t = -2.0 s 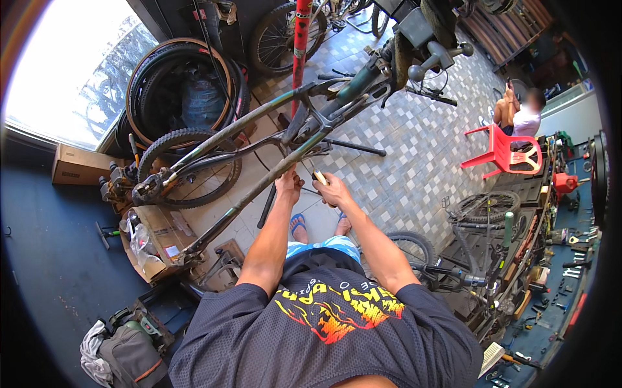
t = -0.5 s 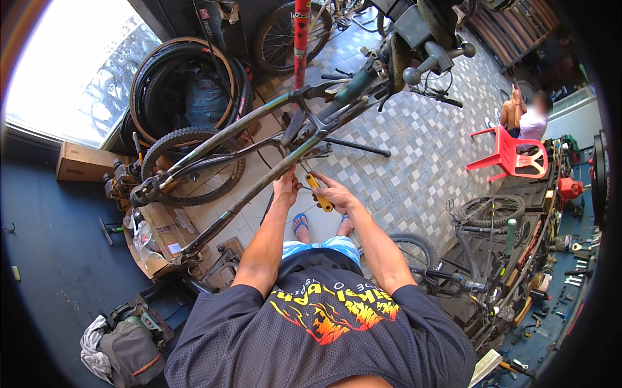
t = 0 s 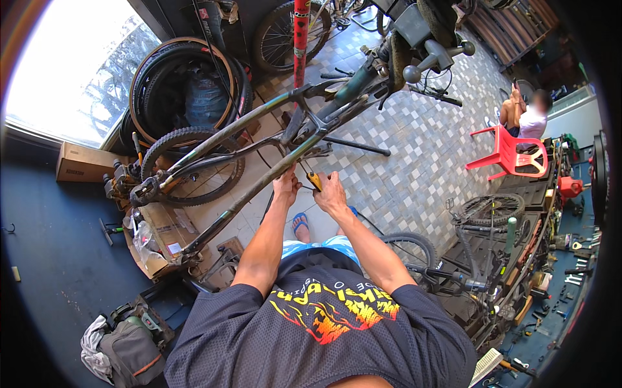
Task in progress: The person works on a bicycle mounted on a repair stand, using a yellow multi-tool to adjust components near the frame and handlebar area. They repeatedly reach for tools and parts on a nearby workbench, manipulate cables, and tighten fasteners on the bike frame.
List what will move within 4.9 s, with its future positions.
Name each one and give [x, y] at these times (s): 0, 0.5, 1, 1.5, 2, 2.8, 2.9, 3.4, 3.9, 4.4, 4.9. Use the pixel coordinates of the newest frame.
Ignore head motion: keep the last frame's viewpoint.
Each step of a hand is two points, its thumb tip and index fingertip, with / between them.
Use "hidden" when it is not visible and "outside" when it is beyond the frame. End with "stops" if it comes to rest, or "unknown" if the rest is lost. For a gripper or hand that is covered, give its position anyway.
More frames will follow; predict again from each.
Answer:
yellow folding multi-tool: [317, 183] [318, 191] [316, 184] [317, 184] [316, 184] [315, 184] [314, 184] [317, 183] [315, 186] [321, 188] [317, 201]
right hand: [313, 190]/[318, 175] [309, 189]/[313, 177] [311, 193]/[320, 181] [312, 194]/[320, 184] [311, 192]/[322, 183] [314, 192]/[321, 179] [311, 193]/[319, 182] [316, 195]/[322, 178] [315, 197]/[317, 185] [311, 189]/[320, 176] [307, 188]/[308, 188]

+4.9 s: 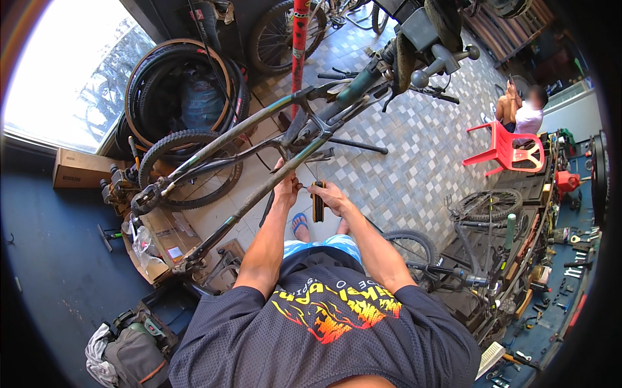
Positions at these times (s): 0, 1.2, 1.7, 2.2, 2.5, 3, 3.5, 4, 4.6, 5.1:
yellow folding multi-tool: [318, 202] [304, 192] [304, 191] [301, 195] [300, 196] [301, 197] [301, 193] [330, 211] hidden hidden
dirty metal chain guide: [312, 159] [310, 158] [309, 159] [309, 159] [310, 159] [310, 158] [308, 157] [310, 175] [350, 229] [344, 257]
left hand: [292, 164]/[288, 162] [288, 175]/[280, 169] [287, 177]/[279, 169] [288, 177]/[279, 169] [288, 177]/[280, 169] [288, 174]/[281, 169] [287, 172]/[281, 169] [292, 183]/[288, 182] [329, 216]/[325, 225] [310, 189]/[305, 189]
right hand: [307, 189]/[309, 189] [301, 161]/[298, 166] [300, 166]/[297, 167] [300, 163]/[296, 166] [301, 165]/[297, 167] [300, 165]/[297, 166] [301, 160]/[297, 161] [325, 182]/[324, 181] [351, 241]/[351, 238] [339, 270]/[338, 276]

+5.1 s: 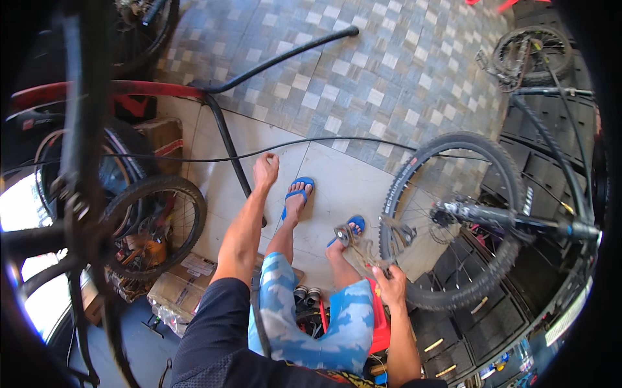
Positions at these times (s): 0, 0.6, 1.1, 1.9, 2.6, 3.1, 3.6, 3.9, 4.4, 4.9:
yellow folding multi-tool: hidden hidden hidden hidden outside [483, 358] [472, 374] [484, 379] [513, 369] [506, 378]
dirty metal chain guide: [371, 248] [365, 237] [355, 259] outside outside [512, 347] stops
left hand: [277, 155]/[273, 158] [275, 130]/[269, 129] [319, 204]/[316, 205] [449, 332]/[440, 332] [488, 353]/[484, 352] [522, 329]/[521, 324] [511, 330]/[512, 329] [503, 353]/[510, 345] [508, 362]/[503, 357] [499, 379]/[501, 363]
right hand: [374, 269]/[376, 273] [365, 258]/[368, 258] [350, 286]/[356, 281] outside/[441, 386] [462, 387]/[458, 384] [506, 345]/[501, 337] [496, 357]/[493, 351] [504, 366]/[502, 360] [517, 371]/[522, 362] [532, 358]/[527, 355]

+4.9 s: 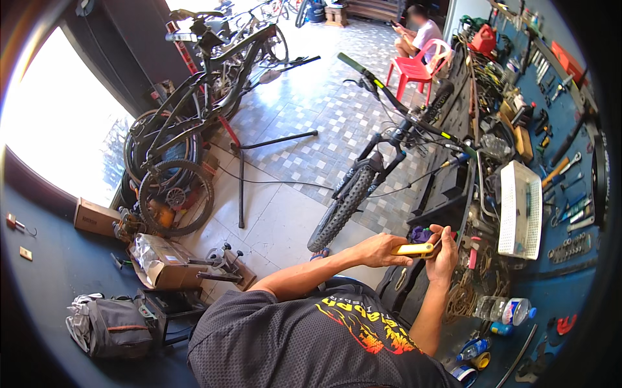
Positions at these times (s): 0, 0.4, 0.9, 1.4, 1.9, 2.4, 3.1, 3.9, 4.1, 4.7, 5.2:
yellow folding multi-tool: [415, 249] [390, 234] [358, 207] [359, 207] [359, 201] [462, 246] [462, 263] stops
black crank arm with spindle and pedal: hidden hidden hidden hidden hidden hidden hidden [489, 260] [491, 258] [480, 257] [520, 237]
left hand: [412, 265]/[404, 252] [389, 250]/[387, 235] [360, 218]/[360, 210] [358, 218]/[359, 203] [354, 216]/[357, 202] [358, 237]/[367, 226] [394, 244]/[399, 238] [496, 229]/[512, 221] [510, 219]/[513, 211] [508, 216]/[514, 210] [474, 214]/[476, 200]
right hand: [450, 228]/[433, 228] [422, 217]/[412, 217] [370, 205]/[373, 201] [375, 206]/[382, 203] [363, 205]/[361, 204] [452, 248]/[466, 252] [473, 261]/[477, 266] [482, 256]/[498, 258] [484, 257]/[498, 255] [473, 269]/[489, 261] [500, 248]/[511, 238]

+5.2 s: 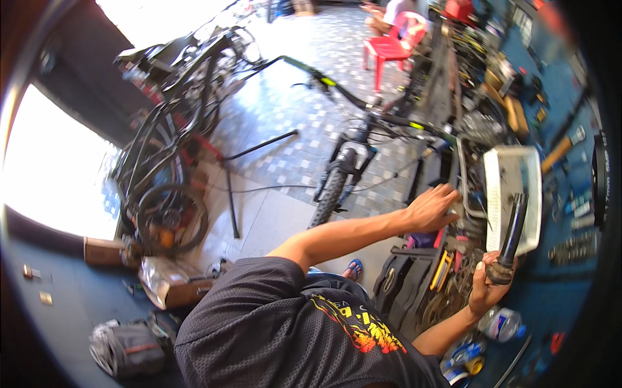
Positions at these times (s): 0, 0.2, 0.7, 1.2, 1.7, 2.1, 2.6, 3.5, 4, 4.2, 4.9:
black crank arm with spindle and pedal: [504, 254] [418, 205] [214, 217] [207, 221] [208, 178] [214, 154] [209, 148] [211, 154] stops
left hand: [453, 218]/[455, 202] [362, 203]/[367, 209] [214, 210]/[220, 214] [192, 216]/[195, 214] [197, 176]/[205, 170] [211, 155]/[217, 159] stops
right hand: [479, 266]/[494, 254] [409, 230]/[421, 216] [221, 223]/[220, 215] [232, 200]/[242, 187] [223, 168]/[231, 161] [215, 143]/[217, 138] [196, 139]/[200, 135] [204, 147]/[207, 140] [200, 146]/[203, 139] [203, 148]/[207, 141] [203, 149]/[208, 146]

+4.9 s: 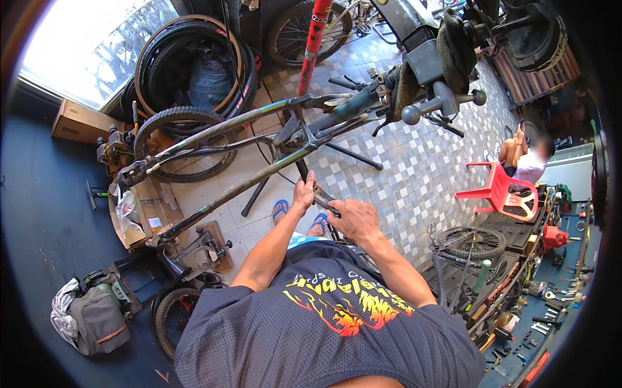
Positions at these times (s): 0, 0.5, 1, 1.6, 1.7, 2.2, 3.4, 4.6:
black crank arm with spindle and pedal: [321, 198] [319, 199] [320, 199] [318, 198] [318, 198] [315, 215] [246, 239] [293, 226]
left hand: [311, 170]/[313, 180] [312, 172]/[310, 179] [311, 170]/[313, 181] [310, 169]/[308, 176] [313, 174]/[308, 182] [292, 178]/[299, 179] [250, 220]/[235, 218] [304, 221]/[291, 203]
right hand: [327, 214]/[332, 204] [328, 222]/[330, 210] [327, 216]/[331, 205] [328, 220]/[328, 209] [330, 221]/[330, 209] [335, 238]/[334, 226] [294, 176]/[293, 155] [296, 240]/[309, 200]

